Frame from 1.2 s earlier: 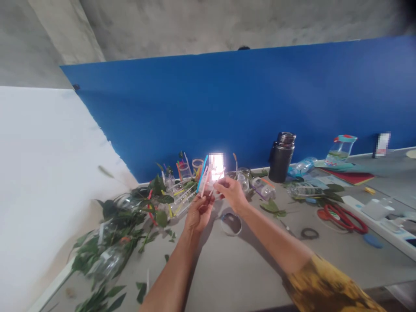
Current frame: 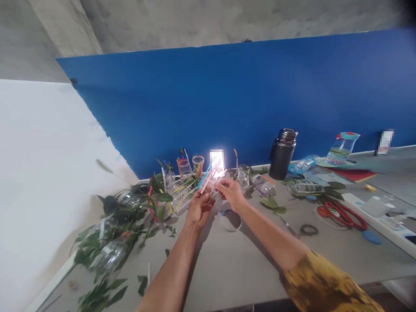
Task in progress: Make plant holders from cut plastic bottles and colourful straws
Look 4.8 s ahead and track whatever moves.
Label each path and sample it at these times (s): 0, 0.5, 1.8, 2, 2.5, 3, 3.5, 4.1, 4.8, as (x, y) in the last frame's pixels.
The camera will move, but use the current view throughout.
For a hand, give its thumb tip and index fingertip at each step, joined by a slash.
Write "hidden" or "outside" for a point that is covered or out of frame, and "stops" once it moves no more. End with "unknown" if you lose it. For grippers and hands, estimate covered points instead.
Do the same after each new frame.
clear bottle holder with blue, orange and pink straws: (208, 180) (210, 180) (214, 182) (213, 182) (217, 180) (217, 180) (211, 182) stops
left hand: (210, 193)/(206, 187) (211, 194)/(204, 189) (214, 192)/(213, 188) (213, 192)/(213, 189) (213, 192)/(212, 194) (210, 191)/(213, 191) (206, 190)/(206, 190) (206, 189)/(207, 191) (217, 195)/(213, 192)

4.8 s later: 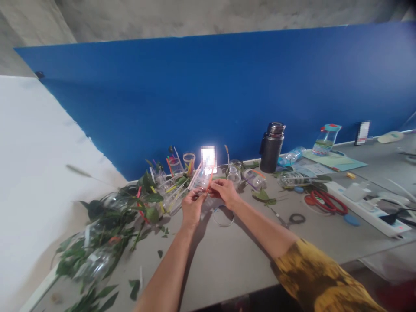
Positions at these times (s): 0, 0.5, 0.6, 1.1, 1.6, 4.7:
clear bottle holder with blue, orange and pink straws: (201, 179) (202, 179) (203, 180) (205, 180) (207, 181) (192, 172)
left hand: (208, 192)/(205, 190) (212, 192)/(208, 192) (209, 192)/(207, 192) (206, 191)/(204, 191) (209, 192)/(206, 192) (191, 189)/(189, 189)
right hand: (208, 184)/(211, 187) (208, 183)/(211, 187) (208, 184)/(211, 187) (208, 182)/(213, 188) (205, 185)/(209, 183) (198, 161)/(197, 161)

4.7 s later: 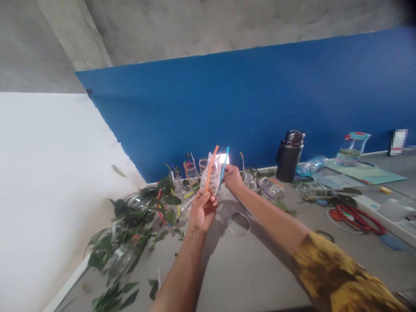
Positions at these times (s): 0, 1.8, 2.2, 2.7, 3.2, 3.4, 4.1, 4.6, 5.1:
clear bottle holder with blue, orange and pink straws: (212, 176) (225, 179) (224, 181) (226, 180) (226, 180) (226, 180) (227, 185) (225, 182) (222, 183)
left hand: (211, 193)/(208, 193) (219, 192)/(219, 192) (224, 194)/(220, 192) (226, 196)/(223, 192) (226, 193)/(224, 193) (226, 193)/(225, 192) (227, 195)/(225, 196) (227, 196)/(224, 192) (227, 193)/(221, 194)
right hand: (215, 166)/(214, 165) (232, 256)/(232, 257) (225, 177)/(227, 181) (229, 184)/(230, 190) (229, 183)/(229, 188) (230, 182)/(230, 181) (229, 182)/(231, 183) (229, 181)/(231, 180) (225, 183)/(227, 184)

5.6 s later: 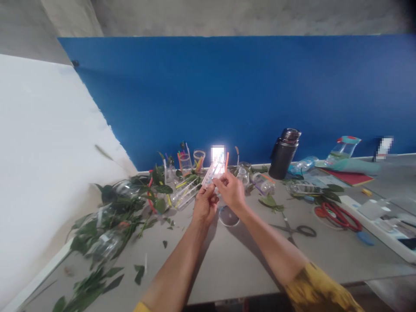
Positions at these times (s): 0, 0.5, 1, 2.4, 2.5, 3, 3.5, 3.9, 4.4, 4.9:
long green leaf: hidden hidden hidden hidden hidden hidden hidden hidden (255, 181) (251, 173)
clear cut bottle with a grass stalk: (242, 174) (242, 174) (242, 174) (242, 174) (242, 174) (242, 174) (242, 174) (242, 174) (242, 178) (239, 186)
right hand: (215, 179)/(219, 185) (216, 178)/(220, 185) (217, 177)/(219, 185) (214, 183)/(219, 190) (214, 182)/(219, 189) (215, 181)/(218, 189) (219, 181)/(218, 193) (252, 165)/(251, 177) (255, 187)/(256, 192) (257, 177)/(258, 176)

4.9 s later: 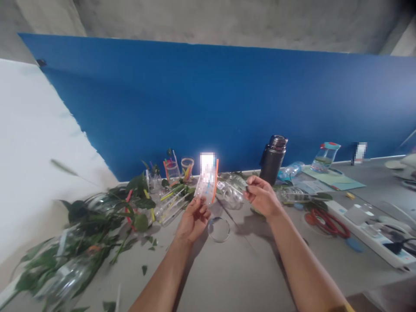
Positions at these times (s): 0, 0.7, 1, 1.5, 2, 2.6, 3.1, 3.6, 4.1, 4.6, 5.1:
clear bottle holder with blue, orange and pink straws: (207, 186) (208, 184) (210, 185) (211, 187) (212, 187) (213, 187) (206, 184) (203, 180) stops
long green leaf: (241, 182) (235, 147) (234, 155) (228, 157) (225, 160) (220, 165) (198, 163) (196, 151) stops
clear cut bottle with a grass stalk: (231, 194) (231, 194) (231, 194) (231, 194) (231, 194) (231, 194) (231, 194) (222, 200) (235, 191) (269, 176) (281, 198)
left hand: (202, 198)/(198, 200) (204, 201)/(201, 202) (206, 202)/(204, 203) (210, 203)/(206, 204) (210, 205)/(208, 206) (210, 205)/(207, 205) (204, 199)/(201, 201) (198, 196)/(194, 198) stops
right hand: (246, 187)/(248, 185) (246, 159)/(241, 147) (242, 148)/(239, 149) (234, 156)/(234, 156) (233, 158)/(233, 158) (226, 163)/(223, 161) (235, 168)/(234, 173) (232, 203)/(226, 191) (246, 191)/(241, 185) (268, 185)/(273, 181) (285, 202)/(290, 189)

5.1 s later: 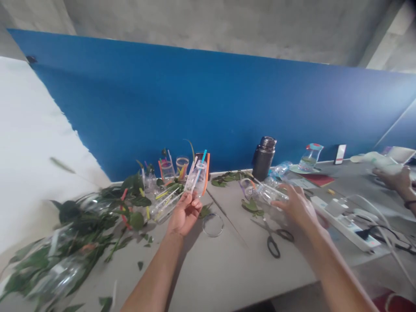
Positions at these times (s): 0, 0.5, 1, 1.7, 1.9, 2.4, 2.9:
clear bottle holder with blue, orange and pink straws: (198, 178) (197, 177) (200, 178) (196, 178) (196, 178) (195, 177) (206, 189)
long green leaf: (192, 148) (191, 149) (192, 151) (190, 153) (192, 153) (190, 152) (201, 164)
clear cut bottle with a grass stalk: (270, 194) (276, 209) stops
small green leaf: (205, 211) (205, 211) (205, 211) (206, 211) (206, 211) (212, 186) hidden
left hand: (194, 193)/(187, 197) (193, 194)/(188, 197) (196, 195)/(192, 198) (191, 192)/(187, 194) (191, 192)/(187, 195) (191, 192)/(187, 194) (201, 199)/(198, 201)
right hand: (274, 198)/(278, 186) (290, 200)/(285, 191) (215, 194)/(216, 183) (211, 214)/(204, 208) (213, 209)/(208, 211) (213, 194)/(216, 194) (212, 191)/(218, 192)

